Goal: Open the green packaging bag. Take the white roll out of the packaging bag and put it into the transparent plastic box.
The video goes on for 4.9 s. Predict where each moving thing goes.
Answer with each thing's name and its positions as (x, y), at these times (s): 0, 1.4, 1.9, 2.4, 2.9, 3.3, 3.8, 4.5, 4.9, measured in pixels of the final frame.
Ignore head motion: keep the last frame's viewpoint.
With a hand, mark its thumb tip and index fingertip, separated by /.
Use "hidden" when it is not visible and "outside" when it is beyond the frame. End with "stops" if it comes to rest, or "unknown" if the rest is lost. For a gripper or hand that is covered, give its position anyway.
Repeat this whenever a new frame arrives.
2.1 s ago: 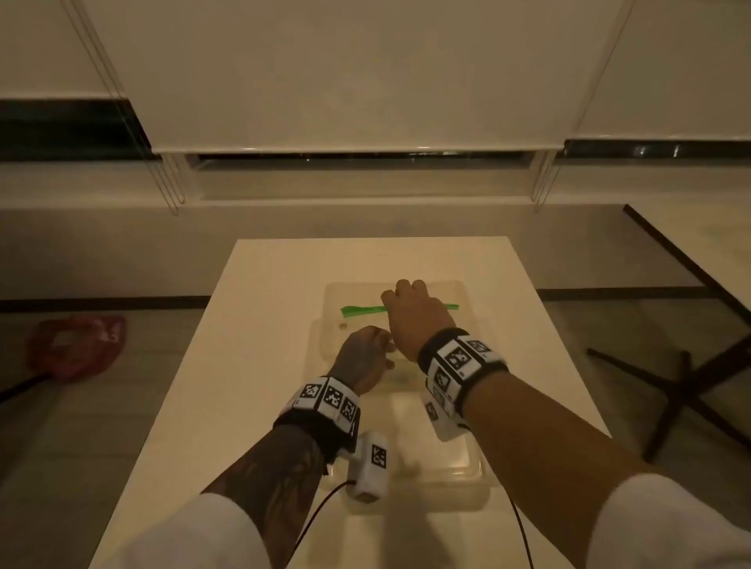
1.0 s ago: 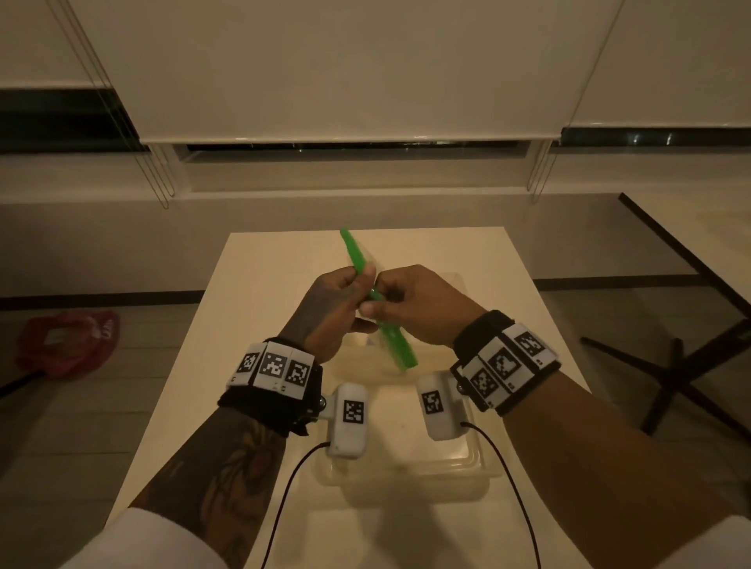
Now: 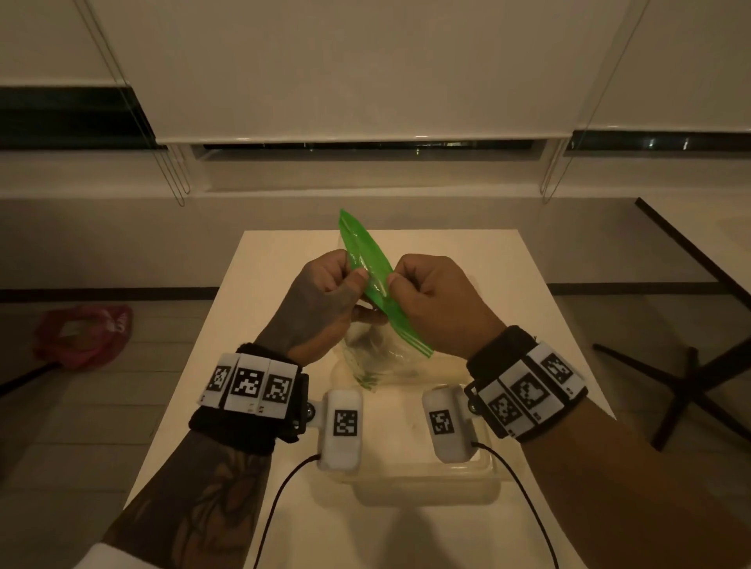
clear zip bag with green rim: (378, 303) (364, 327) (363, 337) (354, 331) (356, 343) (349, 353) (327, 349) (310, 377) (294, 386)
left hand: (361, 269)/(378, 274) (330, 275)/(336, 283) (340, 288)/(345, 313) (316, 320)/(331, 305) (333, 309)/(355, 315) (338, 297)/(348, 309) (297, 330)/(289, 335) (291, 363)/(290, 359) (289, 404)/(276, 379)
right hand: (390, 274)/(399, 298) (394, 295)/(390, 313) (373, 286)/(386, 308) (389, 318)/(404, 320) (374, 310)/(376, 345) (350, 320)/(356, 313) (375, 314)/(365, 306) (335, 399)/(336, 353) (330, 395)/(318, 367)

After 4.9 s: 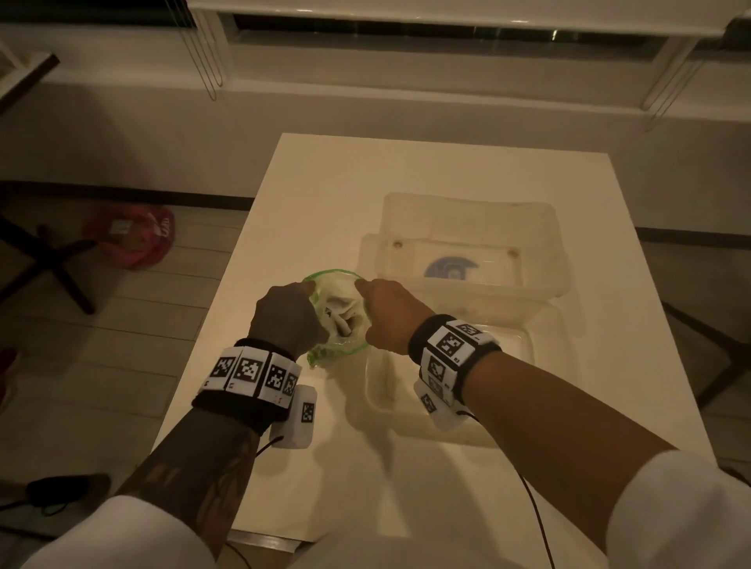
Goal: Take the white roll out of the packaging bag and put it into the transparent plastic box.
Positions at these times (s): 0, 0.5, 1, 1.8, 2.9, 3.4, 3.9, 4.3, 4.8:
clear zip bag with green rim: (338, 314) (340, 316) (343, 306) (345, 313) (373, 320) stops
small white roll: hidden hidden hidden hidden (451, 294) (468, 298) (474, 315) stops
left hand: (329, 329)/(316, 302) (329, 319)/(326, 297) (330, 317)/(329, 298) (338, 315)/(330, 289) (444, 285)/(436, 279) (481, 306)/(470, 318) (466, 313)/(472, 323) (465, 305)/(473, 321) (491, 319)/(476, 321)
right hand: (373, 326)/(361, 294) (361, 320)/(355, 297) (338, 322)/(355, 324) (359, 299)/(359, 301) (467, 302)/(471, 304) (474, 311)/(482, 317) (473, 324)/(477, 325) (476, 320)/(476, 328) (482, 308)/(477, 319)

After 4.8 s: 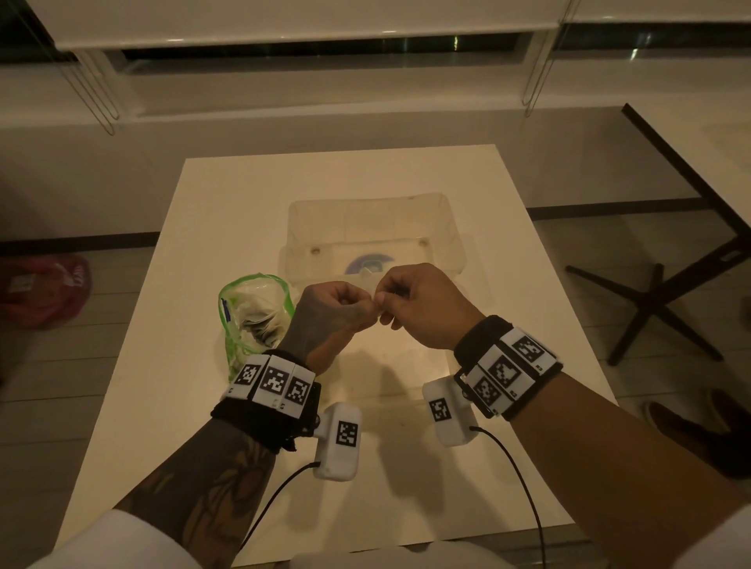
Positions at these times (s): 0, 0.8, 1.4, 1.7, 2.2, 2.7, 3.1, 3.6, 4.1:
small white roll: (375, 303) (366, 278) (368, 278) (366, 277) (375, 274) (372, 276) (374, 282) (388, 287) (398, 294)
left hand: (384, 301)/(376, 306) (360, 279)/(361, 288) (363, 278)/(358, 280) (368, 274)/(367, 274) (377, 267)/(359, 276) (350, 271)/(364, 279) (365, 285)/(376, 286) (398, 292)/(409, 296) (407, 304)/(412, 308)
right hand: (380, 293)/(377, 304) (369, 264)/(373, 275) (381, 272)/(383, 280) (376, 276)/(377, 286) (381, 274)/(375, 268) (380, 274)/(379, 283) (391, 258)/(392, 269) (388, 269)/(385, 276) (400, 272)/(396, 275)

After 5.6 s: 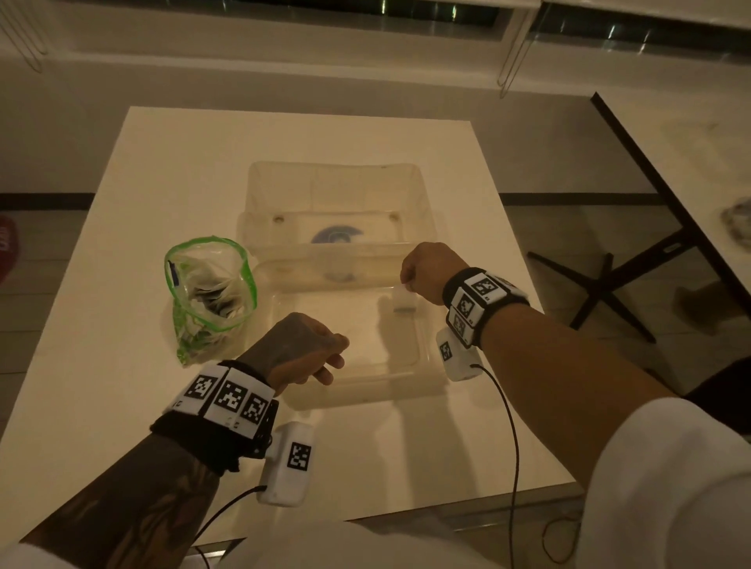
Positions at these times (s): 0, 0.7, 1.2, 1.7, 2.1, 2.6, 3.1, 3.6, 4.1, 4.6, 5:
small white roll: hidden hidden hidden hidden hidden hidden hidden hidden (332, 304) (347, 298) (347, 297)
left hand: (345, 335)/(342, 350) (340, 338)/(337, 352) (342, 338)/(339, 352) (334, 330)/(336, 344) (314, 307)/(315, 319) (247, 292)/(235, 291) (226, 295)/(224, 302) (215, 261)/(214, 268) (321, 282)/(327, 288) (334, 299)/(332, 295) (334, 297)/(330, 298)
right hand: (410, 283)/(404, 285) (420, 262)/(417, 268) (416, 269)/(413, 270) (407, 292)/(409, 294) (399, 287)/(399, 291) (374, 297)/(376, 296) (366, 308)/(366, 313) (366, 308)/(371, 310) (333, 293)/(326, 260) (357, 286)/(357, 294) (356, 282)/(360, 291)

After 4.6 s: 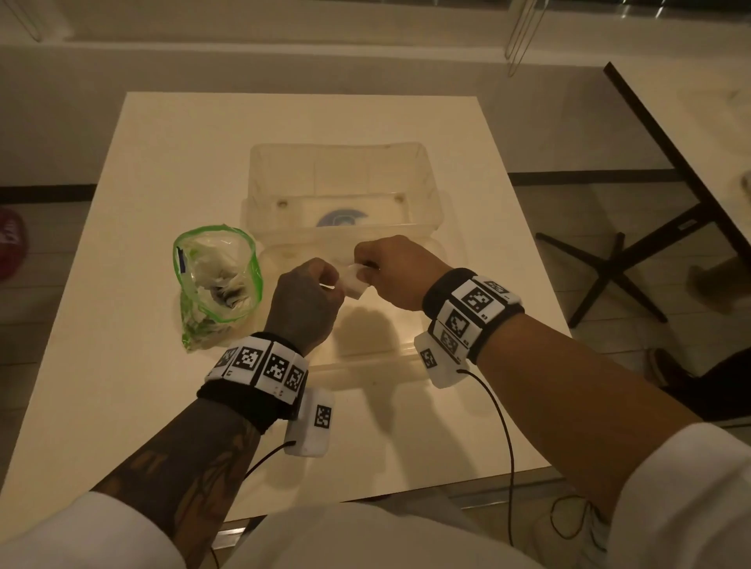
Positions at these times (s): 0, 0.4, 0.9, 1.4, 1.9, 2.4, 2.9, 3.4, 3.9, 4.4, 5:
small white roll: (353, 280) (352, 280) (353, 284) (359, 294) (357, 290) (358, 289) (349, 283) (357, 289) (360, 296) (364, 290) (376, 290)
left hand: (340, 281)/(337, 278) (340, 280)/(336, 281) (353, 282)/(348, 286) (368, 300)/(366, 303) (369, 300)/(367, 298) (374, 306)/(365, 305) (359, 294)/(355, 297) (351, 277)/(353, 286) (350, 278)/(355, 293) (372, 291)/(369, 290) (375, 290)/(375, 299)

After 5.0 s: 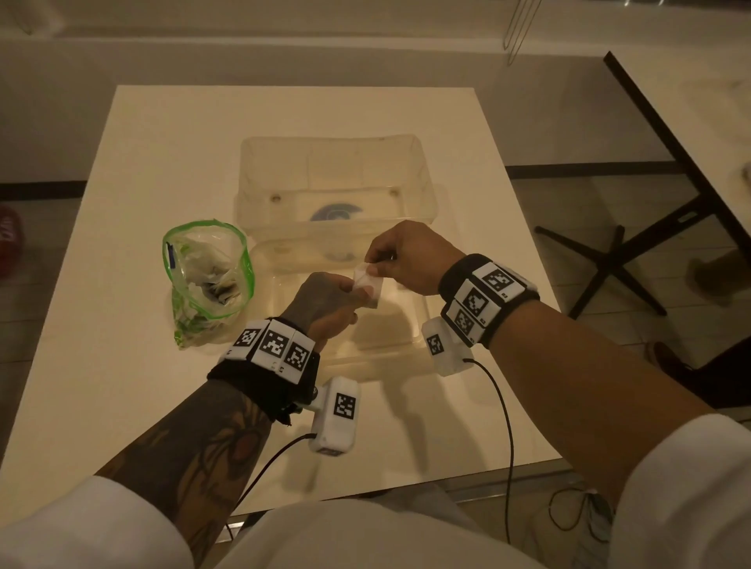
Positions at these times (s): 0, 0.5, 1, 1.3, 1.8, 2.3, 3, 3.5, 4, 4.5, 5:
small white roll: (368, 286) (406, 292) (411, 290) (412, 284) (405, 283) (405, 272) (405, 256) (405, 256) (405, 256) (405, 256) hidden
left hand: (368, 286)/(368, 295) (360, 314)/(361, 317) (355, 319)/(347, 332) (352, 317)/(343, 331) (353, 312)/(342, 333) (343, 308)/(338, 327) (220, 267)/(215, 272) (218, 263)/(222, 270) (214, 257)/(216, 261) (213, 234)/(215, 238) (297, 245)/(299, 250)
right hand: (369, 267)/(366, 264) (413, 271)/(407, 273) (422, 255)/(418, 264) (418, 250)/(415, 257) (407, 267)/(408, 267) (404, 277)/(406, 277) (350, 296)/(350, 300) (353, 295)/(355, 298) (337, 294)/(353, 293) (317, 272)/(326, 269) (312, 254)/(322, 268)

